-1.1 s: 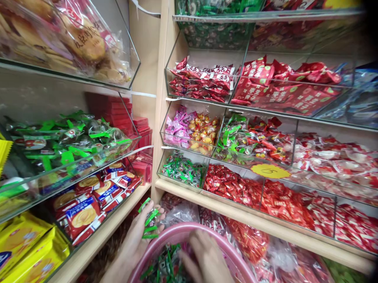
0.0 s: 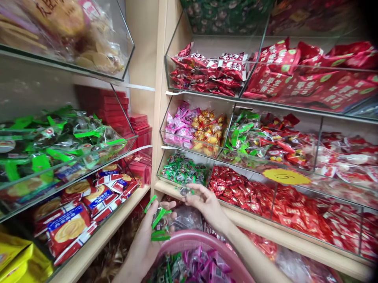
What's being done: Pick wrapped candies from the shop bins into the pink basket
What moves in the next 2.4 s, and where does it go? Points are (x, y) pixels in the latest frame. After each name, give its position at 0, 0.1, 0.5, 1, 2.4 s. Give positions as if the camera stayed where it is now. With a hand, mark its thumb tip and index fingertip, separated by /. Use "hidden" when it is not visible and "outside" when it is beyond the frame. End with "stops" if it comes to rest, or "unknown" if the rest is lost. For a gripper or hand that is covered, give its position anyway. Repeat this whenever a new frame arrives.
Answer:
bunch of green-ended wrapped candies: (159, 222) (162, 221) (166, 226) (168, 236) (151, 242)
green-ended clear wrapped candy: (185, 191) (183, 205) (188, 213) (189, 215) (193, 232)
left hand: (162, 203)/(167, 204) (163, 203)/(168, 203) (169, 206)/(175, 206) (174, 221)/(179, 220) (159, 225)/(164, 221)
right hand: (189, 198)/(187, 189) (187, 213)/(186, 198) (189, 222)/(189, 206) (194, 222)/(194, 203) (201, 225)/(192, 218)

